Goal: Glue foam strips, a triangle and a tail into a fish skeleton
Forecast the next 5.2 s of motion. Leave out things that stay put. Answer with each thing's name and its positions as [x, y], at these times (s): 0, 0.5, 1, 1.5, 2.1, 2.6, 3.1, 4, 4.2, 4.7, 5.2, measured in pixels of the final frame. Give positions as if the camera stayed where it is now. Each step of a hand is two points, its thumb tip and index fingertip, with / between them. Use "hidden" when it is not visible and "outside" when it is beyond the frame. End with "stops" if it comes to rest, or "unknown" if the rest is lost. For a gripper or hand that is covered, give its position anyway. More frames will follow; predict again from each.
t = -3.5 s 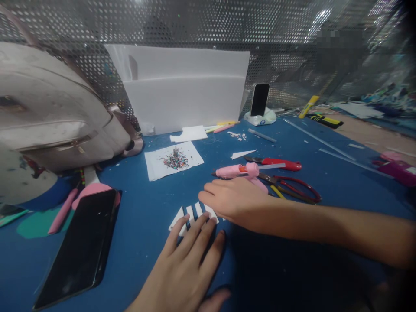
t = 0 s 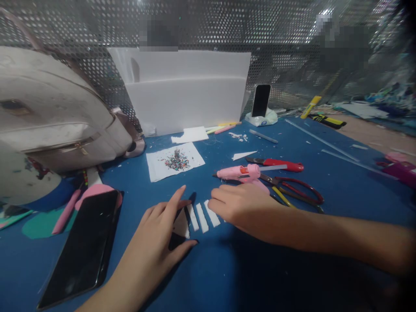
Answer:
white foam triangle fish head: [182, 224] [182, 225] [183, 225] [183, 224] [182, 224] [182, 215] stops
left hand: [189, 235]/[185, 188] [186, 234]/[186, 190] [193, 231]/[189, 189] [193, 230]/[189, 189] [186, 233]/[185, 189] [200, 241]/[204, 223] [210, 256]/[212, 244] [212, 257]/[214, 235] [214, 266]/[214, 231] [219, 283]/[217, 228] [220, 283]/[216, 227]
right hand: [228, 211]/[222, 214] [227, 211]/[222, 214] [226, 209]/[222, 214] [227, 206]/[221, 212] [226, 204]/[223, 211] [230, 203]/[226, 212] [229, 204]/[226, 213] [228, 205]/[225, 213] [227, 208]/[224, 215] [226, 208]/[224, 214] [242, 203]/[238, 213]

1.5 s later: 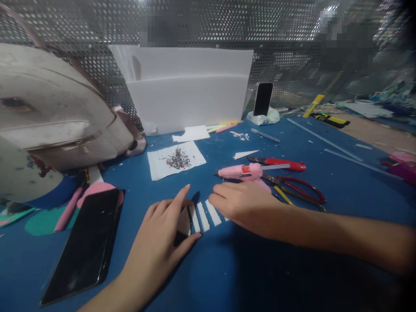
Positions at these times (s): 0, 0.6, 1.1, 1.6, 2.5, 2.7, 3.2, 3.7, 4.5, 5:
white foam triangle fish head: [185, 223] [183, 222] [184, 214] stops
white foam strip: [227, 218] [227, 218] [227, 218] [227, 218] [227, 218] [227, 218] [227, 218] [227, 218] [226, 209] [225, 211]
left hand: [194, 229]/[191, 188] [187, 232]/[186, 187] [202, 239]/[205, 222] [211, 255]/[214, 243] [213, 256]/[216, 234] [216, 265]/[216, 230] [221, 282]/[219, 227] [222, 282]/[218, 226] [222, 282]/[219, 227] [222, 283]/[222, 227]
right hand: [228, 205]/[223, 211] [228, 203]/[224, 210] [232, 202]/[228, 211] [231, 203]/[228, 212] [230, 204]/[226, 212] [229, 207]/[226, 214] [228, 207]/[226, 213] [244, 202]/[240, 212] [230, 218]/[215, 199] [223, 227]/[204, 201]

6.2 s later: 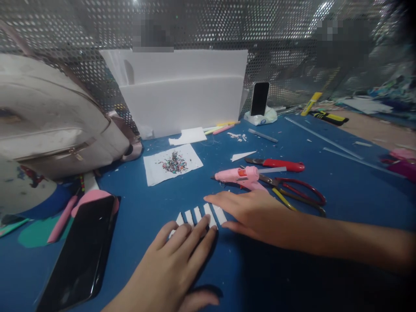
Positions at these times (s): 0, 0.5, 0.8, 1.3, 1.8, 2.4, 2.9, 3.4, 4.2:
left hand: [220, 309]/[216, 233] [219, 309]/[216, 233] [220, 308]/[216, 231] [220, 304]/[216, 230] [220, 306]/[216, 232] [221, 307]/[216, 231] [225, 297]/[220, 228] [245, 266]/[225, 215] [246, 270]/[226, 224]
right hand: [225, 223]/[208, 202] [238, 215]/[224, 203] [248, 217]/[237, 217] [249, 219]/[237, 217] [244, 212]/[219, 204] [247, 206]/[235, 207] [245, 202]/[243, 213] stops

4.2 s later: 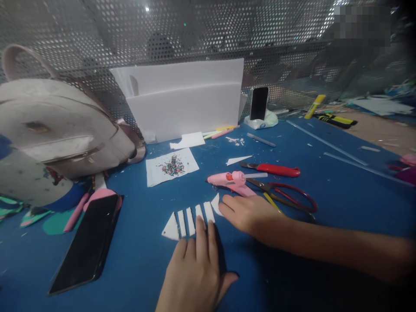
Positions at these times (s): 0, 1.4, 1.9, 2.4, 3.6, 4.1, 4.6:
pink hot glue gun: [231, 180] [231, 180] [231, 180] [231, 180] [215, 164] [202, 186] [194, 186]
right hand: [230, 207]/[229, 215] [256, 211]/[272, 216] unknown

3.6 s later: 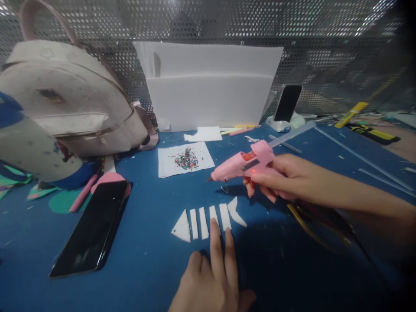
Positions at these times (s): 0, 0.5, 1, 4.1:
pink hot glue gun: [247, 165] [226, 188] [220, 187] [219, 193]
right hand: [248, 181]/[251, 197] [234, 202]/[246, 215] [229, 201]/[245, 214] [224, 202]/[239, 213]

